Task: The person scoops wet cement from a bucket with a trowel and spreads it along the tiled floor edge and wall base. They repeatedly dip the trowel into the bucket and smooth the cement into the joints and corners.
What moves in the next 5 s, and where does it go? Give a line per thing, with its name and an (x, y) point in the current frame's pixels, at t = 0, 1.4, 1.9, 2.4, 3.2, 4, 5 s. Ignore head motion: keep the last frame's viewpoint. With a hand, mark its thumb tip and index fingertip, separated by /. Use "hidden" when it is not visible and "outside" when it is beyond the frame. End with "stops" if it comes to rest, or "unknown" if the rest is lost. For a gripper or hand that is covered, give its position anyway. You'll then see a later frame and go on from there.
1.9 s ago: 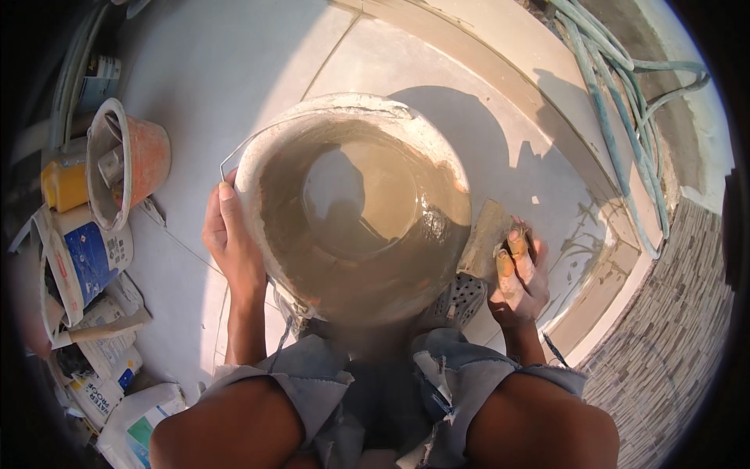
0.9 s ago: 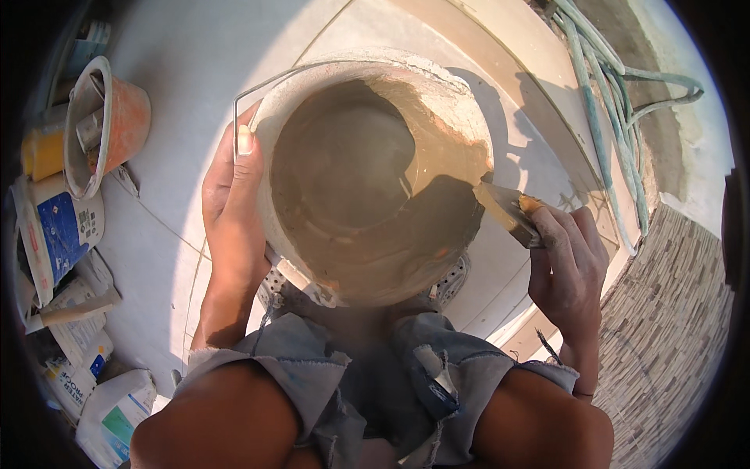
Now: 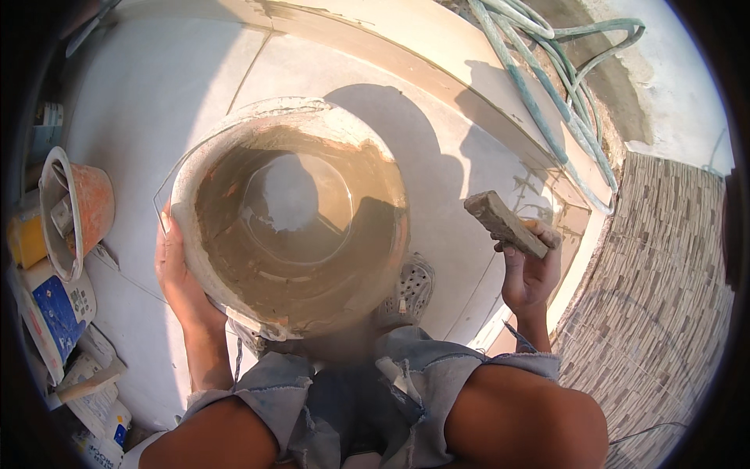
white bucket of wet cement: (291, 218) (267, 230) (266, 230) (269, 231) (272, 232) stops
small cement-covered rubber spreader: (505, 224) (507, 170) (508, 168) (490, 142) (376, 87) (446, 112) (460, 136)
left hand: (164, 220)/(182, 191) (158, 232)/(175, 205) (158, 232)/(175, 206) (160, 232)/(176, 206) (163, 232)/(176, 208) (160, 235)/(173, 211) (166, 234)/(181, 209)
right hand: (502, 243)/(517, 216) (504, 192)/(509, 171) (506, 185)/(512, 169) (484, 155)/(488, 157) (388, 106)/(396, 102) (437, 123)/(443, 121) (453, 138)/(457, 146)

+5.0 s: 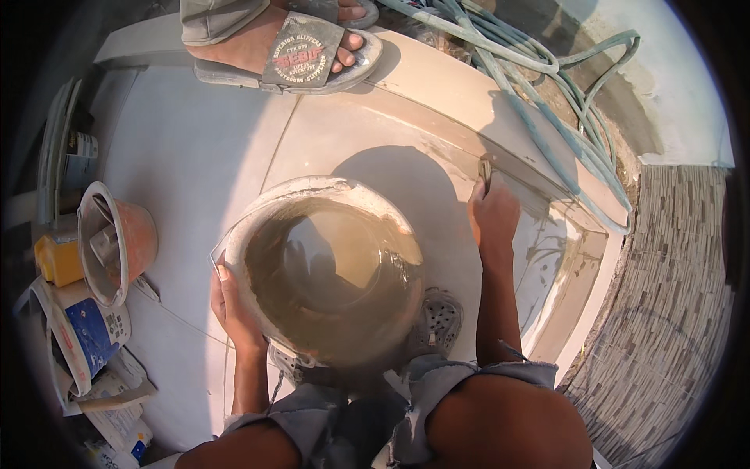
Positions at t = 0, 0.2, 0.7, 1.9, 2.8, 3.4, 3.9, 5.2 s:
white bucket of wet cement: (323, 270) (320, 266) (322, 262) (325, 265) (345, 268) (351, 275) (328, 266) (324, 270)
small cement-covered rubber spreader: (485, 176) (423, 130) (513, 189) (430, 288) (454, 262) (412, 320) (520, 196) (527, 202)
left hand: (221, 268)/(233, 246) (218, 266)/(229, 244) (220, 263)/(231, 240) (227, 258)/(239, 233) (256, 245)/(263, 211) (272, 258)/(267, 224) (223, 266)/(227, 241) (216, 270)/(223, 245)
right hand: (479, 179)/(483, 185) (416, 142)/(421, 151) (504, 195)/(508, 205) (443, 300)/(431, 292) (480, 279)/(467, 258) (415, 334)/(404, 309) (514, 217)/(523, 195) (530, 220)/(535, 198)

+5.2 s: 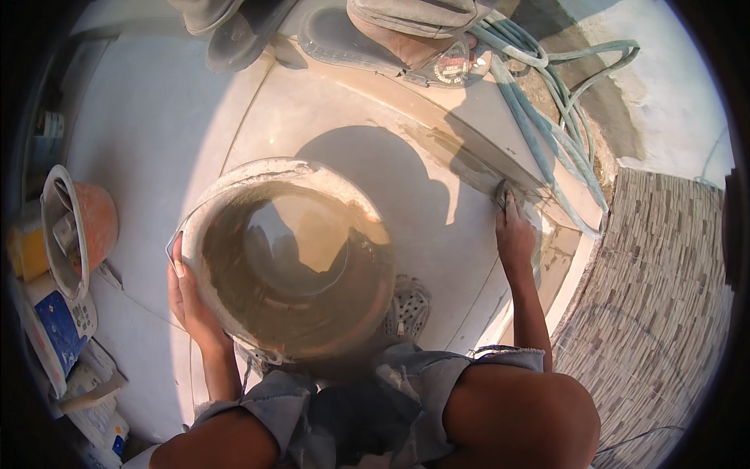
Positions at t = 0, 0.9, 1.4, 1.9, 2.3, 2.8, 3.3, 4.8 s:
white bucket of wet cement: (288, 260) (286, 258) (288, 258) (292, 258) (292, 257) (297, 258) (282, 268) (256, 296)
small cement-covered rubber spreader: (503, 195) (524, 198) (517, 200) (430, 136) (341, 86) (467, 170) (349, 136) (328, 99)
left hand: (176, 263)/(183, 234) (178, 259)/(185, 229) (177, 261)/(185, 232) (184, 262)/(191, 234) (185, 258)/(193, 229) (193, 260)/(198, 233) (180, 293)/(191, 262) (179, 345)/(178, 324)
right hand: (504, 213)/(511, 192) (519, 204)/(520, 210) (511, 198)/(512, 208) (422, 141)/(429, 144) (337, 101)/(348, 99) (472, 192)/(473, 168) (374, 159)/(361, 134) (361, 112)/(333, 95)

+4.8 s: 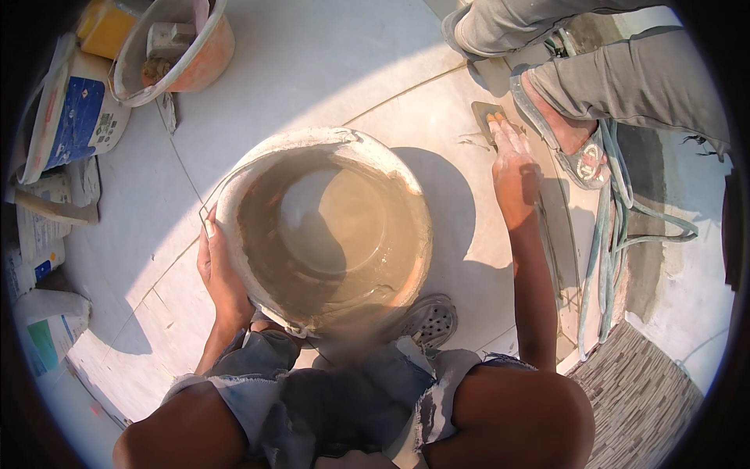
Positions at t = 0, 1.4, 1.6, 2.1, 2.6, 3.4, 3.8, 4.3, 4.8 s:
small cement-covered rubber spreader: (489, 122) (467, 95) (526, 197) (557, 266) (558, 260) (540, 241) (546, 257) (464, 83) (449, 258)
left hand: (211, 225)/(219, 204) (200, 222)/(217, 200) (201, 227)/(213, 206) (206, 222)/(218, 201) (209, 225)/(224, 203) (208, 227)/(224, 204) (210, 224)/(229, 201) (221, 225)/(239, 203) (226, 189)/(250, 172)
right hand: (505, 150)/(496, 122) (485, 129)/(474, 101) (531, 231)/(525, 201) (558, 268)/(559, 276) (558, 261)/(560, 268) (538, 250)/(541, 252) (540, 252)/(548, 264) (454, 95)/(471, 87) (447, 288)/(449, 270)

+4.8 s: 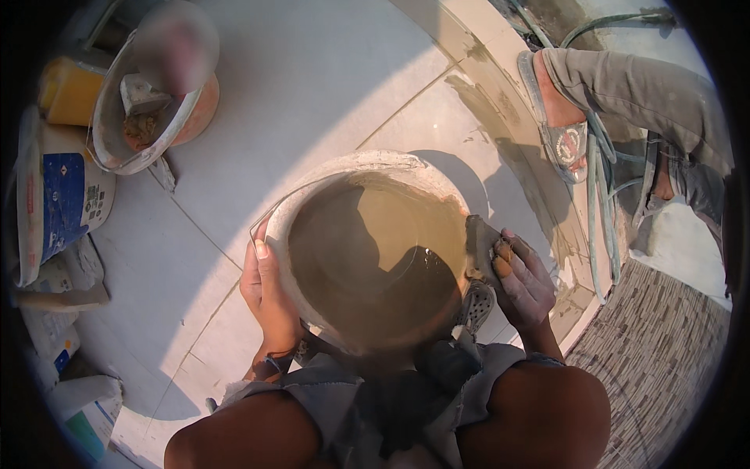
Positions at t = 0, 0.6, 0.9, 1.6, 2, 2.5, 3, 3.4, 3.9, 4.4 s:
white bucket of wet cement: (368, 253) (375, 246) (357, 237) (321, 238) (228, 252) (226, 260) (222, 275) (227, 288) stops
small cement-covered rubber spreader: (483, 250) (527, 277) (467, 231) (515, 216) (531, 69) (475, 88) (451, 82) (503, 145) (488, 121) (472, 95)
left hand: (257, 242)/(271, 217) (271, 211)/(287, 189) (255, 194)/(272, 170) (212, 232)/(227, 205) (134, 305)/(138, 271) (135, 308)/(136, 281) (142, 318)/(147, 290) (150, 326)/(152, 305) stops
right hand: (486, 275)/(488, 260) (533, 298)/(534, 281) (496, 260)/(486, 234) (548, 219)/(522, 175) (532, 94)/(548, 69) (484, 104)/(482, 84) (462, 106)/(451, 86) (520, 161)/(512, 145) (497, 127)/(489, 110) (484, 110)/(470, 89)

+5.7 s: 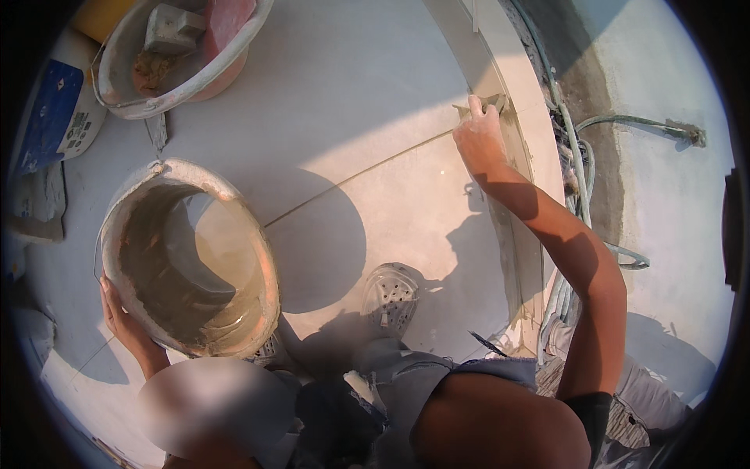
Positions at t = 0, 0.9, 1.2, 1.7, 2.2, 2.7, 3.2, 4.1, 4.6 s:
small cement-covered rubber spreader: (487, 106) (485, 130) (479, 121) (457, 133) (480, 137) (409, 183) (480, 109) (486, 143) (519, 299)
right hand: (470, 137)/(475, 140) (477, 141)/(481, 133) (481, 133)/(486, 121) (466, 140)/(469, 121) (476, 151)/(481, 141) (426, 194)/(424, 172) (481, 123)/(485, 111) (504, 159)/(492, 134) (517, 305)/(519, 298)

